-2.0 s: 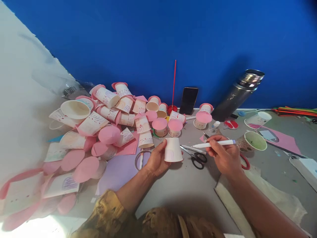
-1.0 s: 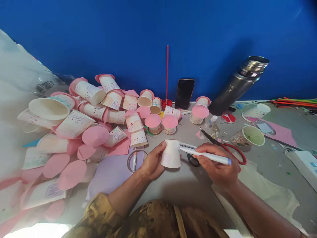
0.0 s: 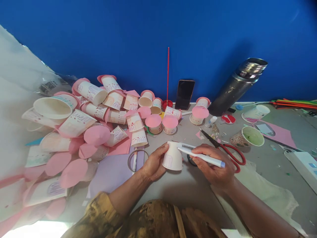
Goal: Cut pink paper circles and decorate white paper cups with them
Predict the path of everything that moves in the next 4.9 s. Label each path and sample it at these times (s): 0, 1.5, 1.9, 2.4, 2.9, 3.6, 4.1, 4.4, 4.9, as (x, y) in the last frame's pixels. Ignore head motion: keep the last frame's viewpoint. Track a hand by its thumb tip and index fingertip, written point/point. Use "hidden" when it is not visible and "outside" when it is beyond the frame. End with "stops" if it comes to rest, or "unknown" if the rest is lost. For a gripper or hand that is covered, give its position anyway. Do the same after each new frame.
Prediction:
white marker with pale lavender end: (202, 157) (206, 157) (206, 157) (206, 161) (204, 164) (204, 163) (209, 160) (206, 162) (213, 152)
right hand: (194, 155)/(191, 155) (197, 155)/(195, 155) (198, 154)/(196, 156) (198, 160)/(194, 160) (196, 159)/(193, 163) (196, 160)/(192, 162) (200, 157)/(198, 159) (198, 158)/(195, 162) (203, 152)/(200, 149)

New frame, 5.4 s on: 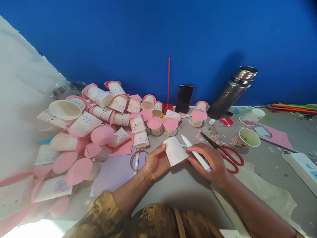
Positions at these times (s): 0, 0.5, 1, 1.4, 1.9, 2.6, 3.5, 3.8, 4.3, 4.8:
white paper cup: (175, 151) (191, 162) (176, 144) stops
white marker with pale lavender end: (196, 154) (204, 149) (215, 151) (205, 160) (204, 159) (204, 161) (209, 158) (208, 159) (208, 163) (205, 164)
left hand: (167, 144)/(174, 141) (181, 167)/(187, 153) (173, 154)/(179, 149) (174, 153)/(177, 149) (175, 154)/(179, 150) (174, 153)/(179, 151) (172, 152)/(181, 150) (172, 152)/(181, 150) (173, 153)/(179, 151) (174, 154)/(179, 151)
right hand: (190, 156)/(188, 151) (199, 149)/(195, 147) (207, 149)/(203, 147) (197, 157)/(194, 157) (196, 156)/(195, 156) (196, 157)/(194, 159) (199, 155)/(197, 155) (199, 156)/(196, 158) (198, 159)/(196, 162) (195, 162)/(192, 163)

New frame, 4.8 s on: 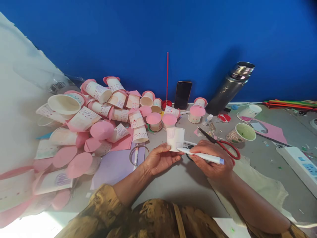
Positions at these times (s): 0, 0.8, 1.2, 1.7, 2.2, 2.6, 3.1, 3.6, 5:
white marker with pale lavender end: (202, 155) (207, 153) (206, 154) (204, 155) (208, 153) (205, 155) (203, 154) (212, 136) (198, 144)
left hand: (172, 148)/(177, 145) (171, 147)/(178, 146) (171, 147)/(178, 146) (174, 149)/(181, 147) (173, 149)/(180, 146) (173, 149)/(179, 146) (173, 148)/(179, 146) (177, 151)/(175, 140) (180, 153)/(178, 137)
right hand: (193, 153)/(190, 155) (197, 149)/(197, 153) (197, 150)/(195, 153) (195, 151)/(192, 154) (198, 148)/(196, 152) (196, 151)/(194, 154) (194, 151)/(192, 155) (203, 137)/(200, 134) (192, 142)/(191, 144)

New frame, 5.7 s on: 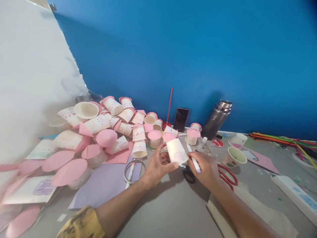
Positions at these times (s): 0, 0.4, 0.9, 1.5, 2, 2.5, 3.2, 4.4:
white paper cup: (177, 151) (177, 150) (175, 153) (172, 152) (169, 157) (166, 157) (167, 156) (166, 162)
white marker with pale lavender end: (194, 159) (192, 159) (192, 162) (202, 152) (191, 149) stops
white marker with purple end: (189, 162) (189, 162) (189, 162) (189, 162) (189, 162) (182, 160) (188, 153) (182, 170)
left hand: (179, 163)/(167, 143) (179, 162)/(166, 142) (173, 164)/(170, 143) (166, 163)/(168, 143) (163, 166)/(166, 147) (158, 164)/(163, 148) (159, 165)/(164, 148) (160, 172)/(167, 150)
right hand: (190, 157)/(188, 159) (190, 157)/(188, 160) (189, 160)/(187, 163) (197, 150)/(193, 146) (197, 155)/(191, 155) (186, 162)/(187, 165) (189, 154)/(185, 150) (180, 170)/(177, 170)

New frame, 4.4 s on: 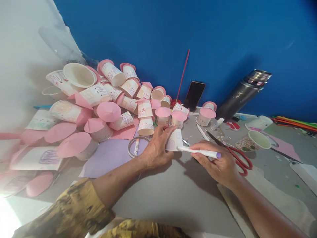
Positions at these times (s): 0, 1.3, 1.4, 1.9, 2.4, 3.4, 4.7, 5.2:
white paper cup: (175, 141) (177, 139) (178, 138) (179, 136) (180, 135) (180, 139) (182, 139) (182, 138)
white marker with purple end: (199, 152) (208, 150) (210, 146) (214, 145) (221, 144) (224, 141) (221, 147) (226, 145)
left hand: (168, 151)/(177, 128) (168, 149)/(176, 128) (168, 149)/(176, 127) (172, 148)/(174, 127) (176, 148)/(175, 126) (175, 150)/(178, 125) (180, 154)/(179, 129) (177, 152)/(176, 127)
right hand: (194, 151)/(190, 150) (202, 147)/(198, 149) (204, 146)/(199, 148) (208, 145)/(204, 146) (215, 140)/(208, 142) (209, 145)/(205, 135) (211, 146)/(203, 150) (217, 144)/(208, 146)

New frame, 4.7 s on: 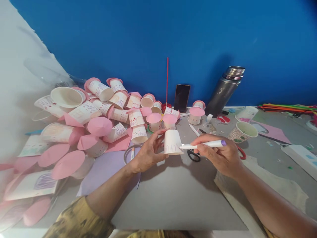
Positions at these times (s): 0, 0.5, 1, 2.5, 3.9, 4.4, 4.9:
white marker with purple end: (203, 145) (206, 142) (194, 134) (200, 146) (208, 140) stops
right hand: (197, 145)/(192, 149) (202, 142)/(195, 145) (185, 154)/(188, 128) (193, 148)/(190, 151) (201, 141)/(196, 147) stops

